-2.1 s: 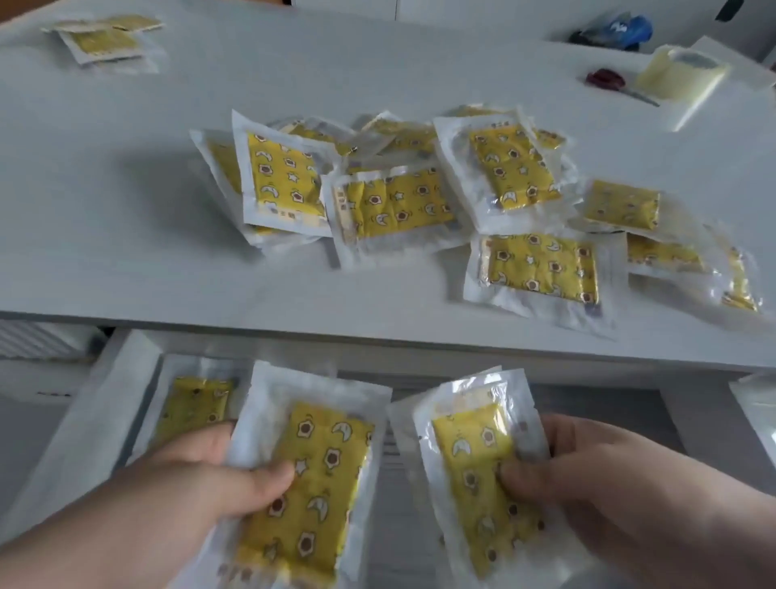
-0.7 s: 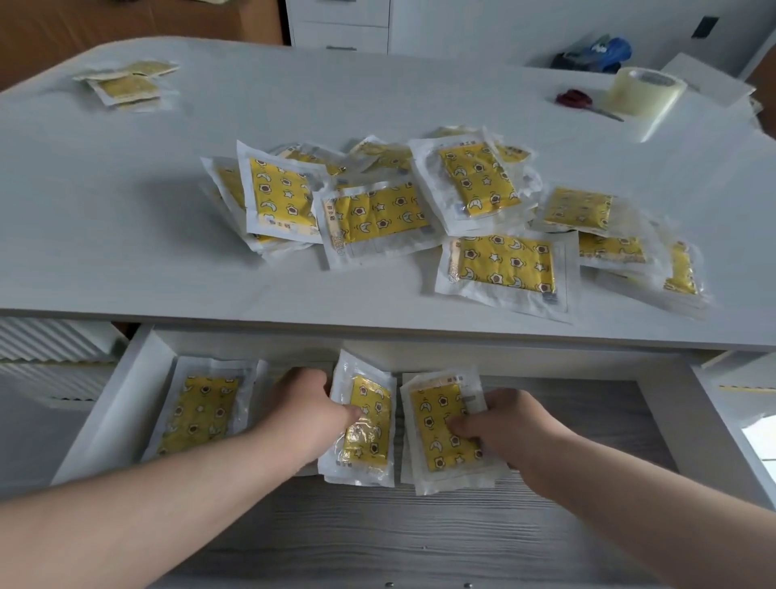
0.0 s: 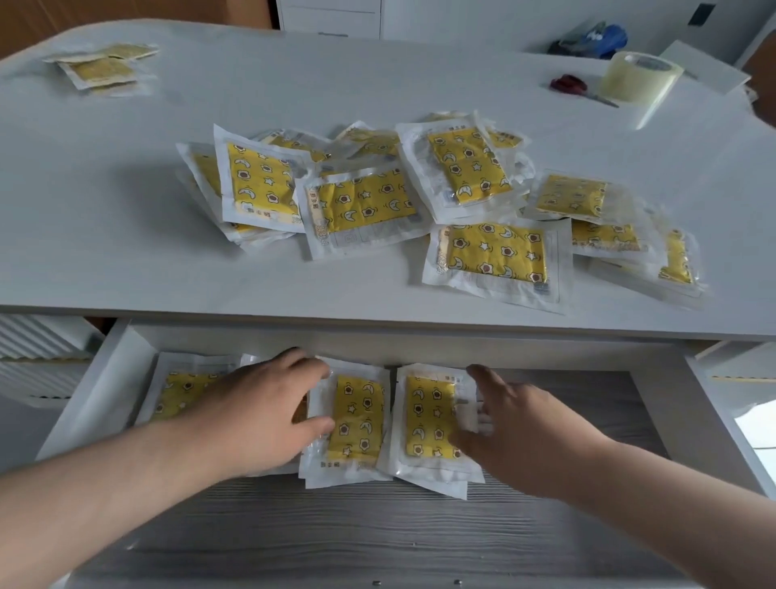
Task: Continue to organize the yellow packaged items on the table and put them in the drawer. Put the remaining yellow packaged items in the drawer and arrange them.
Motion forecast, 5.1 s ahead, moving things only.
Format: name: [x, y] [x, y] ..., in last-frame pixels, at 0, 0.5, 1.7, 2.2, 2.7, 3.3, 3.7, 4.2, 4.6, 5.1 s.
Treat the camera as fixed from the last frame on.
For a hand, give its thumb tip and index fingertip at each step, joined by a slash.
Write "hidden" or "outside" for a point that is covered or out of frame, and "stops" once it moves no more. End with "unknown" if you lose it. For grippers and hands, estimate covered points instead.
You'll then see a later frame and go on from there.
left hand: [346, 415]/[340, 359] [329, 524]/[337, 430] [347, 493]/[348, 419] [344, 448]/[345, 409] [340, 502]/[353, 402] [344, 448]/[338, 403] [344, 436]/[357, 373] [278, 337]/[300, 292] [307, 396]/[323, 358] [243, 208]/[274, 152]
right hand: [448, 432]/[468, 366] [433, 491]/[423, 401] [413, 483]/[424, 419] [434, 448]/[423, 411] [435, 447]/[427, 396] [434, 438]/[429, 398] [440, 431]/[425, 386] [490, 407]/[467, 368] [459, 411]/[448, 392] [558, 216]/[520, 188]

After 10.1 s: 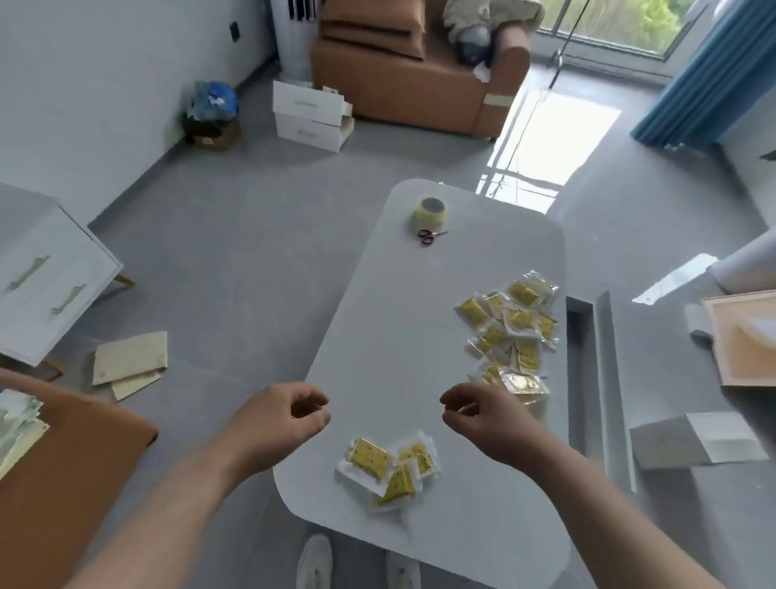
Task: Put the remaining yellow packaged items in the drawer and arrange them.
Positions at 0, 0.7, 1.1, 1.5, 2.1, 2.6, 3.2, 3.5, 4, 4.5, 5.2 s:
bunch of yellow packets: [382, 470] [388, 477] [388, 479] [396, 490] [400, 496] [357, 499] [343, 495] [344, 480] [342, 422] [340, 388] outside
bunch of yellow packets: [418, 458] [412, 455] [411, 458] [410, 460] [409, 468] [413, 472] [409, 479] [407, 481] [407, 423] [448, 394] outside
left hand: [330, 418]/[332, 408] [378, 466]/[384, 443] [376, 472]/[372, 451] [392, 494]/[387, 485] [389, 508]/[394, 476] [363, 500]/[363, 489] [352, 483]/[347, 477] [358, 483]/[354, 469] [353, 428]/[344, 412] [344, 416]/[346, 383] outside
right hand: [445, 414]/[437, 404] [421, 459]/[415, 451] [420, 457]/[413, 448] [419, 453]/[409, 443] [417, 461]/[408, 441] [420, 470]/[413, 447] [417, 473]/[414, 456] [413, 478]/[414, 472] [409, 428]/[407, 417] [455, 410]/[452, 389] outside

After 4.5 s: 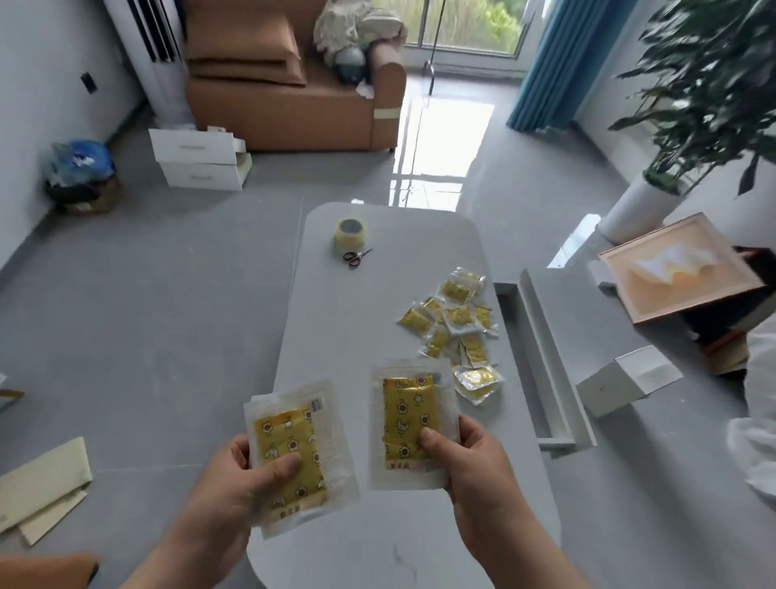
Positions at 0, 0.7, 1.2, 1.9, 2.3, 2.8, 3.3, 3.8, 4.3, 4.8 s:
bunch of yellow packets: [297, 459] outside outside outside outside outside outside [684, 146] [647, 181] [642, 216]
bunch of yellow packets: [411, 423] outside outside outside outside outside outside [704, 133] [638, 136] [609, 170]
left hand: [306, 499]/[303, 449] outside outside outside outside outside outside [699, 141]/[675, 150] [657, 180]/[638, 182] [650, 214]/[634, 219]
right hand: [420, 442]/[412, 421] outside outside outside outside outside outside [713, 136]/[705, 133] [647, 139]/[640, 139] [614, 170]/[612, 171]

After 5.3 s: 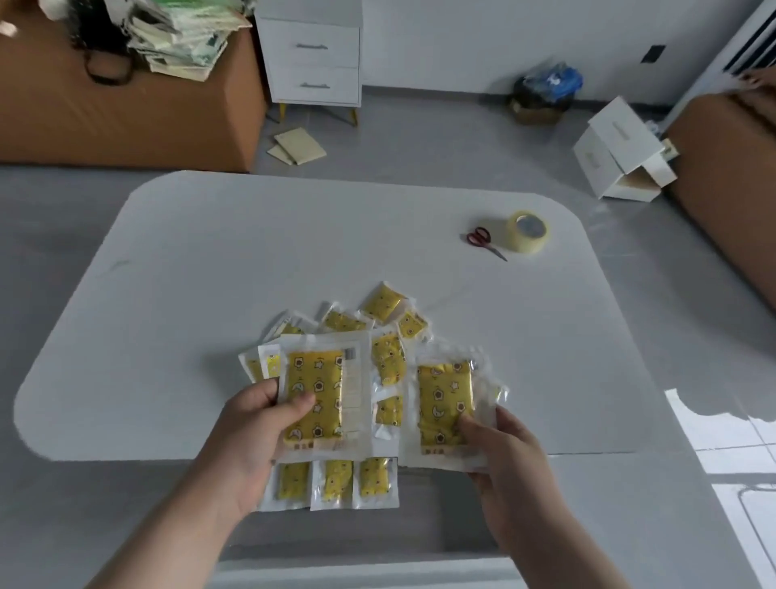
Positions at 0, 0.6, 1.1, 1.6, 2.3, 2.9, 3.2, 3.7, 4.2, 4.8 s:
bunch of yellow packets: [319, 396] [329, 400] [349, 450] [362, 526] [409, 468] [408, 476] [407, 480] [384, 486] stops
bunch of yellow packets: [445, 404] [406, 404] [407, 435] [426, 520] [449, 473] [443, 475] [441, 478] [411, 491] stops
yellow patterned packets: [272, 362] [272, 362] [272, 362] [272, 362] [272, 362] [272, 362] [272, 362] [272, 362] [288, 374] [278, 366]
left hand: [319, 398]/[318, 395] [328, 395]/[324, 386] [345, 452]/[354, 445] [374, 542]/[370, 514] [407, 467]/[395, 455] [409, 467]/[391, 449] [403, 472]/[389, 459] [332, 437]/[324, 444] [291, 366]/[264, 377] [277, 371]/[264, 374]
right hand: [455, 422]/[449, 405] [412, 405]/[411, 395] [418, 433]/[410, 430] [437, 518]/[425, 510] [457, 482]/[454, 475] [454, 478]/[460, 475] [456, 473]/[467, 481] [408, 470]/[406, 472] [364, 359]/[396, 350] [366, 375]/[398, 350]

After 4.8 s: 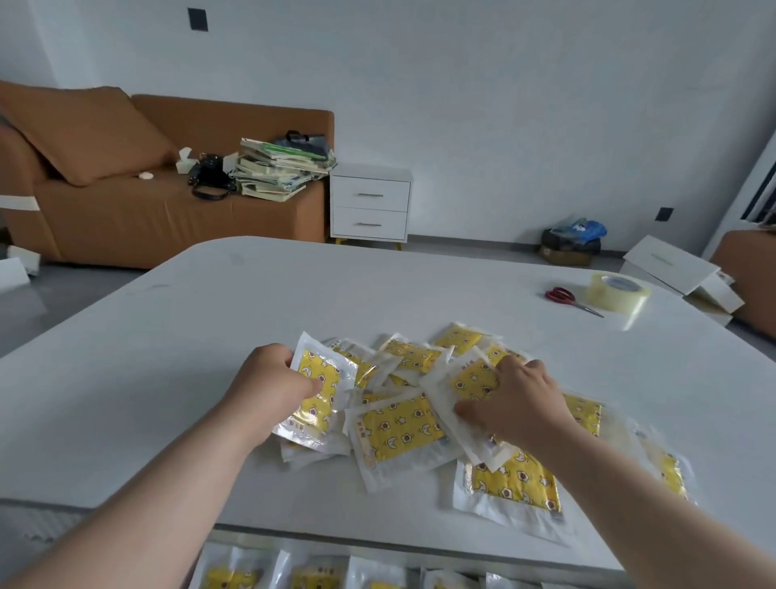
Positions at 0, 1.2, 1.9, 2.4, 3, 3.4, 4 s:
yellow patterned packets: [318, 391] [407, 432] [411, 434] [374, 415] [363, 376] [351, 373] [236, 559]
yellow patterned packets: [477, 395] [547, 368] [534, 366] [491, 390] [476, 406] [483, 397] [448, 544]
left hand: [319, 383]/[299, 384] [400, 421]/[413, 405] [426, 432]/[401, 400] [391, 402]/[379, 378] [374, 362]/[361, 361] [364, 359]/[361, 358] outside/[251, 547]
right hand: [452, 400]/[495, 375] [542, 356]/[546, 358] [532, 355]/[534, 357] [496, 370]/[502, 364] [468, 396]/[494, 397] [474, 384]/[487, 383] [456, 531]/[436, 527]

